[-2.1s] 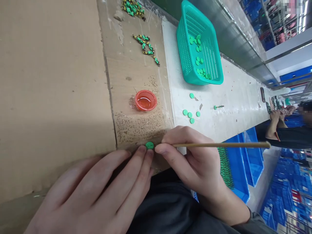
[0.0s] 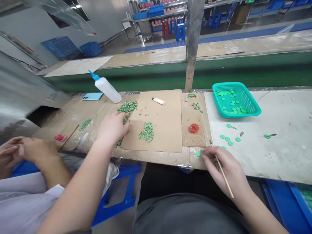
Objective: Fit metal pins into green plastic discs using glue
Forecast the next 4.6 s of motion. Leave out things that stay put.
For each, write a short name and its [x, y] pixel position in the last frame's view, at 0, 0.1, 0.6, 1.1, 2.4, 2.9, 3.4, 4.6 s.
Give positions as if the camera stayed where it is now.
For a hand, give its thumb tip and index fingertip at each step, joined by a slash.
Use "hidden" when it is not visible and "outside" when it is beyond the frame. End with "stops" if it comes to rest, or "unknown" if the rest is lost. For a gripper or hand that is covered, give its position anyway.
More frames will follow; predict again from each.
thin wooden glue applicator stick: [222, 169] [227, 172] [237, 177] [229, 171] [212, 161] [236, 146] [232, 142] [213, 135]
green and gold metal pin: hidden hidden [127, 131] [195, 154] [185, 149] [200, 148] [200, 149] [201, 151]
left hand: [134, 120]/[132, 120] [131, 121]/[126, 121] [134, 129]/[126, 135] [197, 155]/[192, 154] [183, 149]/[182, 147] [198, 147]/[199, 147] [198, 149]/[199, 148] [199, 150]/[201, 149]
right hand: [205, 156]/[204, 156] [210, 158]/[209, 156] [218, 161]/[216, 162] [199, 156]/[195, 164] [206, 152]/[200, 149] [232, 148]/[231, 145] [225, 148]/[221, 146] [204, 147]/[205, 153]

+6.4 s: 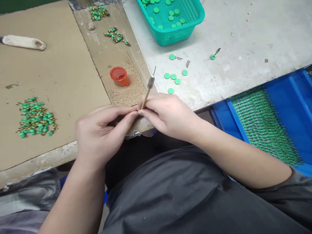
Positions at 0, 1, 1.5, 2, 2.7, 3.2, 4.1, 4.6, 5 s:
thin wooden glue applicator stick: [147, 94] [179, 92] [178, 92] [169, 86] [144, 92] [152, 89] [142, 103] [219, 92] [249, 96]
green plastic disc: [137, 117] [124, 129] [131, 118] [139, 112] [139, 113] [140, 112] [139, 112] [138, 111] [189, 66]
green and gold metal pin: [133, 114] [113, 122] [122, 113] [134, 112] hidden hidden hidden [133, 111] [188, 63]
left hand: [135, 114]/[137, 111] [110, 118]/[110, 119] [114, 112]/[123, 113] [134, 117]/[137, 109] [134, 115]/[138, 116] [134, 115]/[138, 114] [132, 115]/[137, 117] [138, 116]/[135, 115] [200, 67]/[194, 70]
right hand: [136, 111]/[137, 117] [158, 105]/[157, 109] [157, 106]/[157, 111] [151, 107]/[151, 112] [136, 108]/[137, 115] [138, 107]/[140, 115] [135, 112]/[137, 117] [186, 102]/[183, 106] [228, 101]/[221, 104]

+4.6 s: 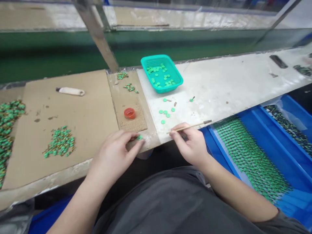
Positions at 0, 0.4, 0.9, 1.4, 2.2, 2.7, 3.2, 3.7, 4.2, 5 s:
thin wooden glue applicator stick: [190, 127] [213, 128] [212, 124] [164, 142] [92, 183] outside outside outside outside outside
green plastic disc: [140, 137] [176, 108] [189, 103] stops
green and gold metal pin: [136, 137] [174, 106] [191, 101] stops
small white-handled knife: [70, 91] [70, 91] [70, 91] [70, 91] [70, 91] [71, 93] [105, 192] [116, 202] [122, 197] [123, 195]
left hand: [140, 140]/[138, 140] [182, 109]/[179, 109] [201, 99]/[193, 97] [168, 125]/[170, 133] [81, 154]/[110, 158] outside outside [75, 230]/outside [85, 224]/[103, 231] [89, 222]/[102, 231]
right hand: [172, 132]/[170, 135] [200, 131]/[196, 133] [203, 131]/[201, 134] [159, 160]/[166, 163] [128, 180]/[127, 185] [30, 100]/[41, 91] [61, 226]/[84, 222] [93, 216]/[111, 216] [101, 211]/[115, 214] [101, 210]/[114, 215]

